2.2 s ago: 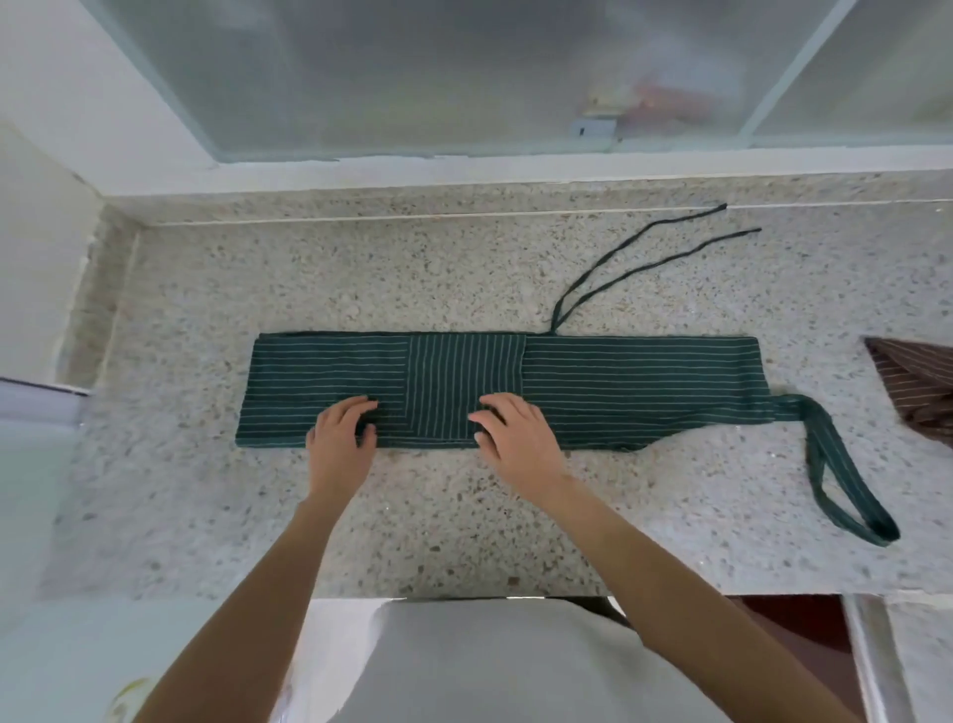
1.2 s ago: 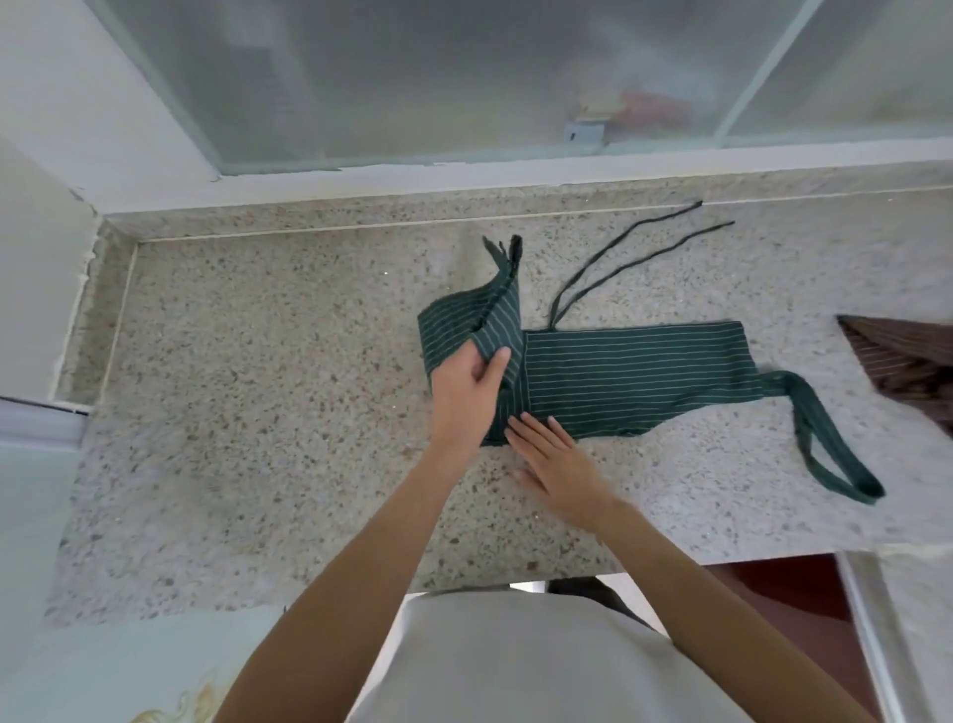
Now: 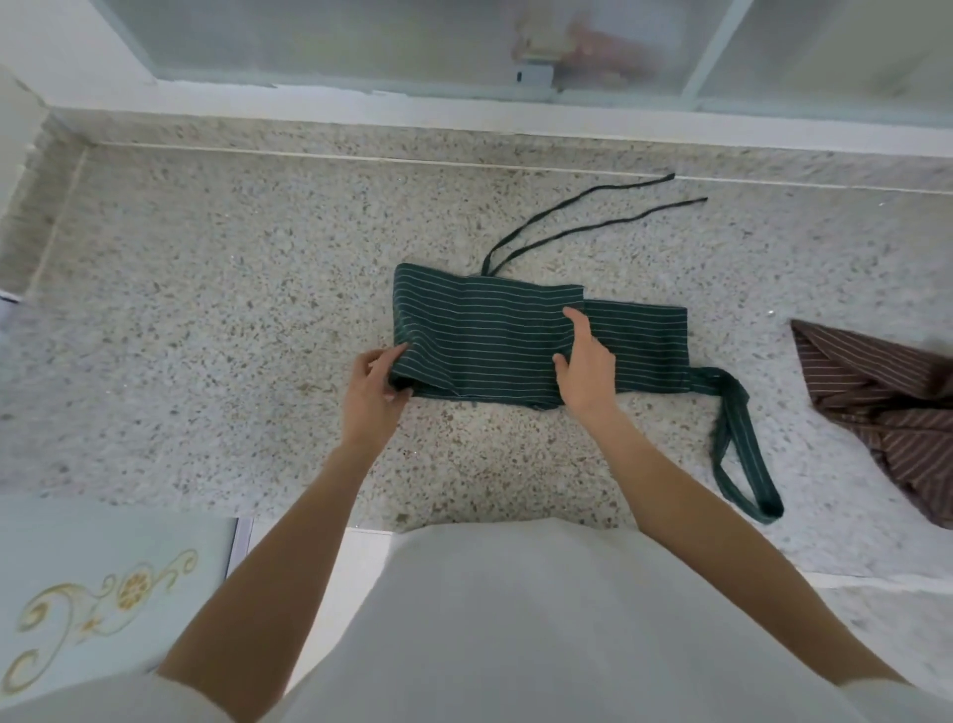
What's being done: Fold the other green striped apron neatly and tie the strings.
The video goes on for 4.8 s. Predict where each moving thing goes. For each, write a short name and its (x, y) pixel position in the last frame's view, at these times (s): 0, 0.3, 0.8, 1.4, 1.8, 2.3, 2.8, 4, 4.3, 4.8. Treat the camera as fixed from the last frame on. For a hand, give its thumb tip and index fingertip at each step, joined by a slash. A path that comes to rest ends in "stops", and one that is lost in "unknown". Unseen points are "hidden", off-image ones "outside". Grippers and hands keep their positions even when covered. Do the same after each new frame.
green striped apron: (521, 341) (551, 350) (569, 365) (574, 374) (591, 341) (614, 322) (633, 333) (621, 386) (621, 383) (575, 383)
left hand: (406, 390)/(404, 345) (413, 397)/(445, 368) (435, 398)/(448, 355) (458, 315)/(487, 292) (470, 400)/(495, 371) (548, 325)/(554, 322) (641, 240)/(639, 235) (584, 373)/(575, 349) (587, 343)/(568, 344) (566, 358)/(557, 325)
right hand: (559, 352)/(569, 307) (657, 370)/(667, 335) (689, 389)/(704, 350) (560, 421)/(558, 397) (646, 395)/(634, 359) (621, 404)/(630, 385) (668, 389)/(674, 400) (689, 383)/(676, 389) (671, 385)/(692, 363) (592, 415)/(613, 423)

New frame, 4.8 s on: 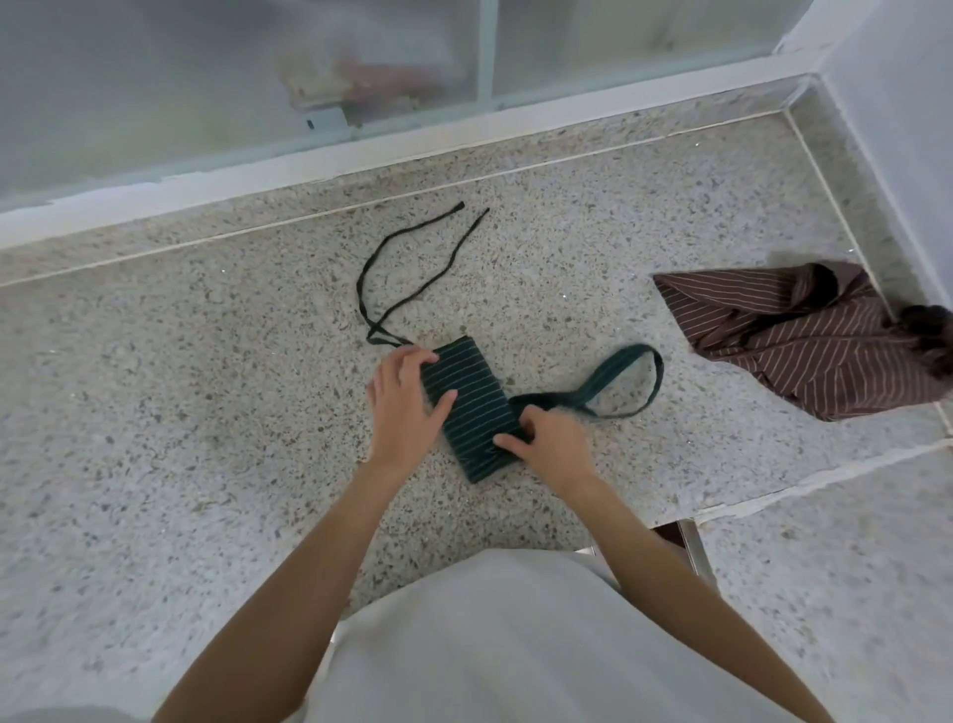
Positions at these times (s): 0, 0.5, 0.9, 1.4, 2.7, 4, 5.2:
green striped apron: (474, 407) (453, 407) (464, 390) (476, 421) (516, 358) (494, 422) (484, 345)
left hand: (453, 389)/(434, 360) (466, 440)/(438, 379) (450, 427)/(439, 362) (460, 443)/(463, 401) (485, 438)/(482, 420) (453, 372)/(450, 367) (463, 370)/(462, 363)
right hand: (499, 434)/(521, 433) (473, 425)/(465, 381) (484, 415)/(483, 367) (492, 451)/(494, 400) (543, 370)/(552, 328) (512, 429)/(507, 399) (486, 354)/(521, 347)

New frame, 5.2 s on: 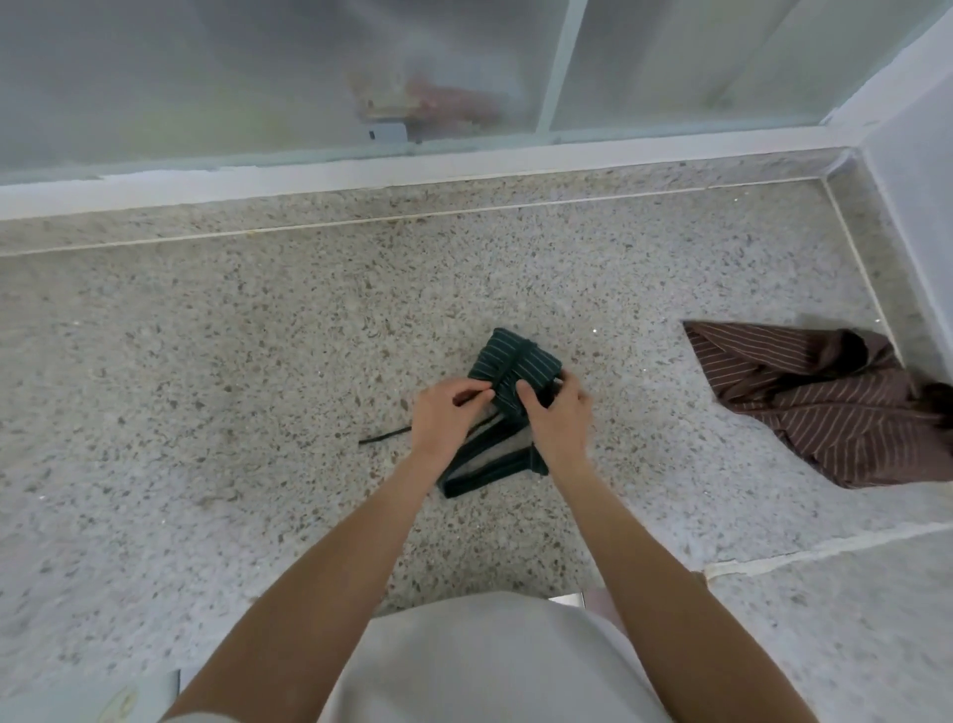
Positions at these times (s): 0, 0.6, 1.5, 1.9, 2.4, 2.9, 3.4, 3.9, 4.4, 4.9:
green striped apron: (514, 370) (535, 343) (527, 373) (515, 403) (506, 408) (495, 409) (490, 404) (500, 402) (490, 402) (510, 404)
left hand: (491, 392)/(490, 385) (482, 402)/(476, 398) (474, 355)/(474, 357) (477, 394)/(481, 382) (471, 391)/(475, 388) (463, 399)/(464, 391) (443, 395)/(440, 393) (433, 409)/(430, 406) (462, 410)/(461, 405) (464, 415)/(469, 409)
right hand: (515, 379)/(548, 375) (513, 383)/(510, 382) (481, 379)/(485, 380) (478, 379)/(485, 387) (495, 388)/(475, 382) (486, 401)/(474, 392) (480, 394)/(483, 377) (524, 389)/(533, 373) (488, 405)/(495, 392) (551, 395)/(548, 375)

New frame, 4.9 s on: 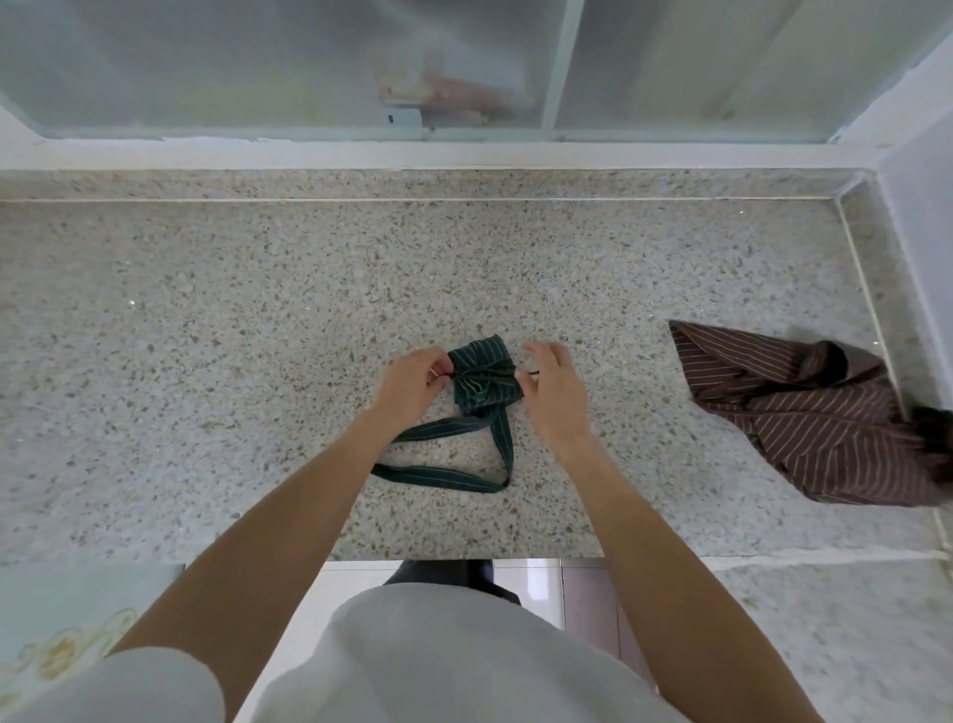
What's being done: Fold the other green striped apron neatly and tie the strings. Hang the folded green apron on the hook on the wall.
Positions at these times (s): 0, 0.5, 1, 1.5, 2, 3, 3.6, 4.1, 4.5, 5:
green striped apron: (484, 373) (478, 379) (479, 384) (647, 606) outside hidden hidden outside outside outside
left hand: (442, 379)/(447, 374) (432, 381)/(432, 363) (447, 487)/(465, 463) (708, 537)/(686, 553) unknown
right hand: (521, 368)/(523, 350) (536, 400)/(530, 380) (541, 490)/(529, 471) (776, 595)/(774, 601) unknown

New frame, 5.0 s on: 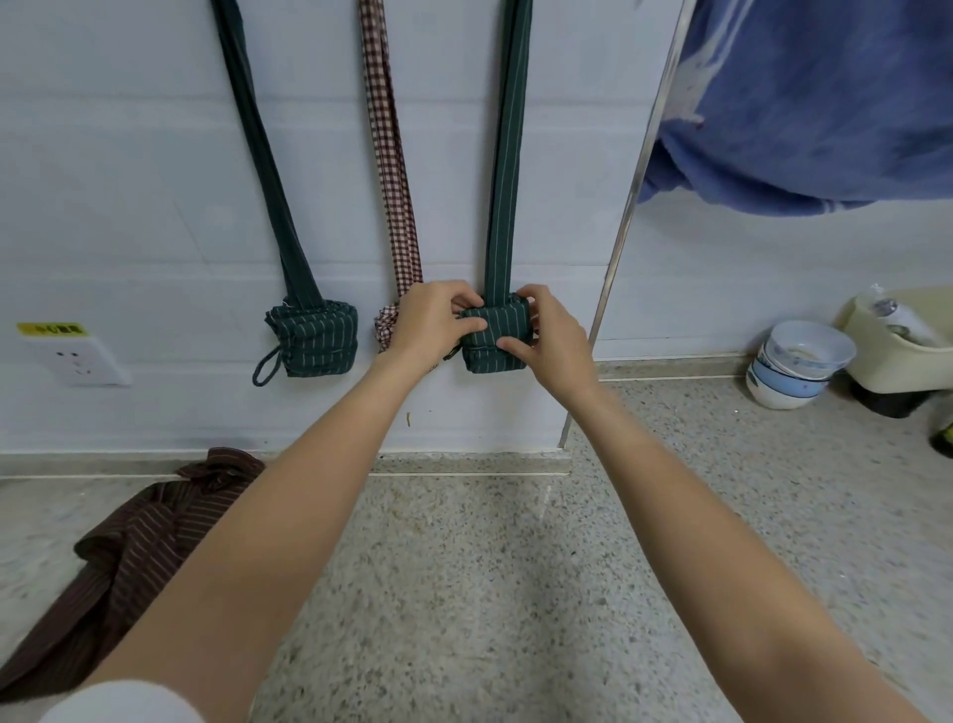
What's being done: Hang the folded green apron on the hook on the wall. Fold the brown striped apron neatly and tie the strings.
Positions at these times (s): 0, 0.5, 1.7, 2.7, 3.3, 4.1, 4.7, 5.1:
brown striped apron: (149, 552) (149, 552) (145, 561) outside outside hidden hidden hidden
left hand: (484, 321)/(479, 302) (437, 371)/(431, 354) (122, 537)/(122, 524) outside outside unknown
right hand: (498, 339)/(519, 297) (480, 384)/(475, 378) (166, 562)/(163, 515) (188, 707)/(206, 619) outside unknown

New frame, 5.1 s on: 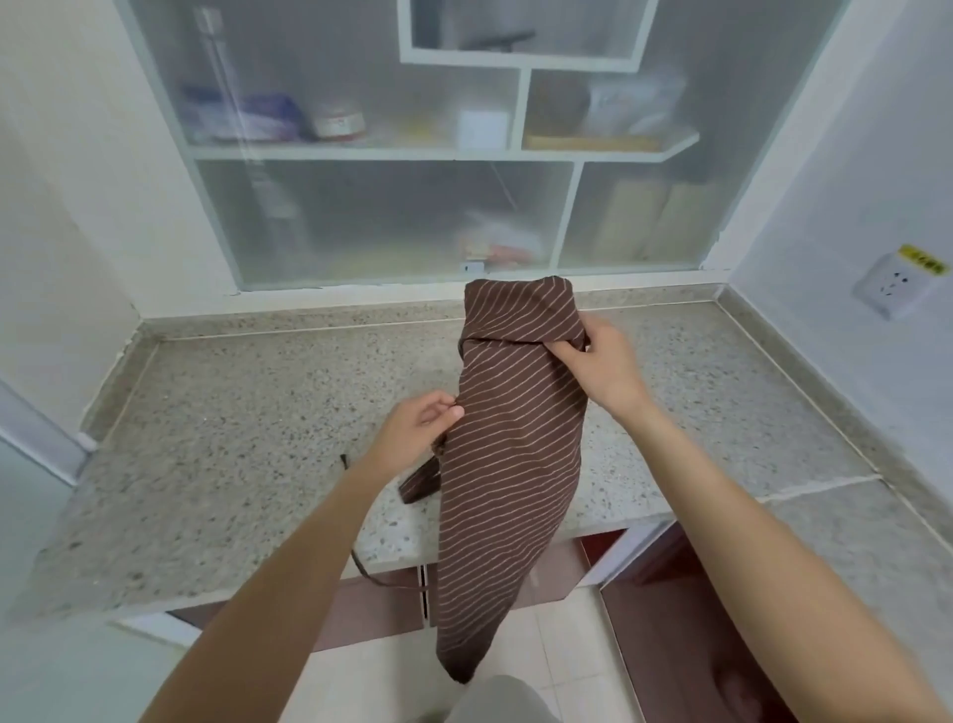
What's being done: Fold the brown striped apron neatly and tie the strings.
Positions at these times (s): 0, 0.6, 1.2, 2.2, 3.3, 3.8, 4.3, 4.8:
brown striped apron: (509, 440) (545, 446) (493, 440) (430, 411) (411, 390) (412, 395) (412, 395) (393, 395)
left hand: (462, 411)/(465, 410) (509, 391)/(503, 385) (399, 378)/(380, 379) (402, 375)/(396, 356) (376, 348)/(375, 345) (390, 354)/(367, 346) (406, 343)/(392, 332) (508, 362)/(494, 364)
right hand: (548, 335)/(544, 328) (555, 371)/(574, 317) (548, 331)/(551, 319) (464, 366)/(475, 346) (474, 326)/(488, 327) (440, 352)/(439, 339) (462, 324)/(465, 316) (500, 388)/(502, 374)

